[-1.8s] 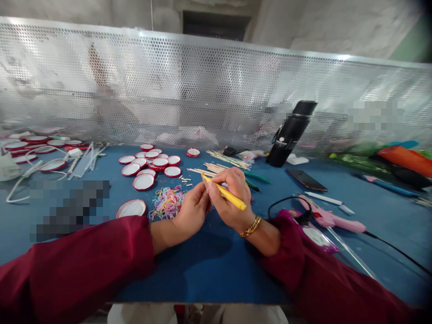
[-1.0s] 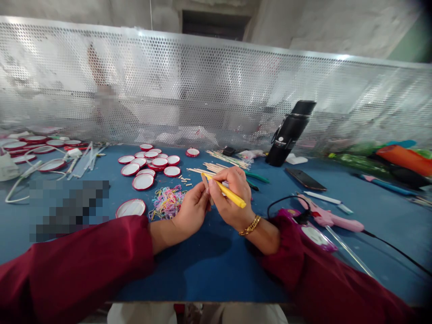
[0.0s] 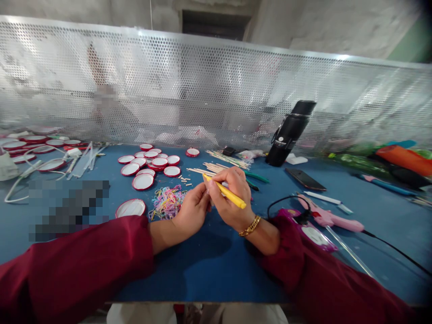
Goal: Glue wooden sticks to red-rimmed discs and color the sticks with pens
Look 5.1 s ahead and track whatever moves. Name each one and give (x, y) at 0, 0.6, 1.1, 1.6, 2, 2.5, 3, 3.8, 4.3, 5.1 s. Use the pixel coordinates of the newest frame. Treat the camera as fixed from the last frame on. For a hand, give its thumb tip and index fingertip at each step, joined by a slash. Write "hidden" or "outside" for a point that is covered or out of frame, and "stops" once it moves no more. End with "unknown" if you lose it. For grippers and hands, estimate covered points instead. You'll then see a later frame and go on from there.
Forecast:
yellow marker pen: (226, 192) (227, 191) (226, 193) (227, 191) (226, 192) (227, 191) (227, 191) (229, 185) (229, 179) (240, 174)
flat wooden craft stick: (206, 181) (206, 182) (205, 181) (205, 181) (205, 181) (206, 182) (206, 184) (207, 188) (208, 189) (218, 181)
left hand: (213, 189)/(218, 194) (213, 188)/(214, 195) (214, 188)/(215, 195) (212, 187)/(213, 195) (213, 187)/(215, 195) (212, 188)/(214, 196) (212, 188)/(213, 197) (212, 188)/(213, 198) (214, 188)/(215, 198) (204, 183)/(209, 182)
right hand: (213, 182)/(214, 184) (214, 182)/(215, 184) (212, 183)/(214, 185) (213, 182)/(215, 185) (213, 182)/(215, 184) (214, 182)/(215, 184) (213, 182)/(215, 183) (216, 175)/(212, 169) (213, 175)/(217, 167) (222, 169)/(232, 160)

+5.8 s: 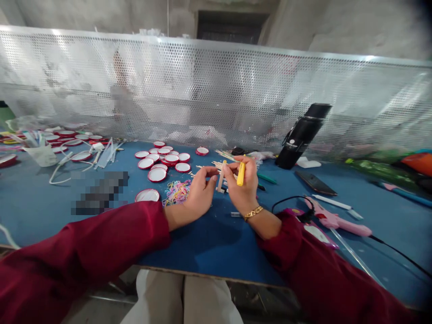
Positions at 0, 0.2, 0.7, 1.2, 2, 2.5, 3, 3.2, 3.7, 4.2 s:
yellow marker pen: (242, 172) (239, 174) (234, 178) (240, 174) (247, 170) (232, 177) (240, 171) (234, 180) (241, 190) (235, 191)
flat wooden craft stick: (221, 176) (219, 179) (216, 181) (223, 179) (227, 175) (215, 185) (215, 190) stops
left hand: (216, 177)/(219, 171) (220, 175)/(221, 173) (221, 180)/(219, 184) (212, 178)/(214, 184) (211, 182)/(213, 184) (221, 184)/(220, 192) (221, 191)/(220, 192) (222, 192)/(220, 195) (221, 189)/(219, 194) (221, 188)/(218, 195)
right hand: (225, 167)/(235, 160) (222, 170)/(230, 161) (218, 174)/(225, 165) (225, 169)/(233, 161) (231, 165)/(240, 158) (217, 175)/(222, 167) (237, 164)/(225, 160) (226, 173)/(220, 170) (226, 180)/(227, 182) (220, 183)/(223, 185)

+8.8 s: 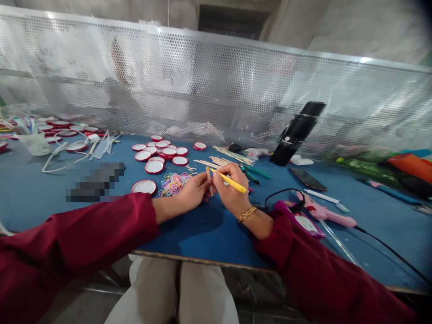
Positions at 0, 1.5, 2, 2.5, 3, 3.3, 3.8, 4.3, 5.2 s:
yellow marker pen: (229, 181) (228, 180) (228, 181) (229, 180) (230, 181) (230, 181) (230, 181) (230, 180) (247, 167)
right hand: (216, 173)/(218, 175) (215, 173)/(218, 175) (215, 173)/(217, 175) (216, 172)/(219, 174) (217, 173)/(219, 176) (216, 173)/(219, 176) (217, 173)/(220, 176) (216, 173)/(219, 175) (233, 158)/(234, 159)

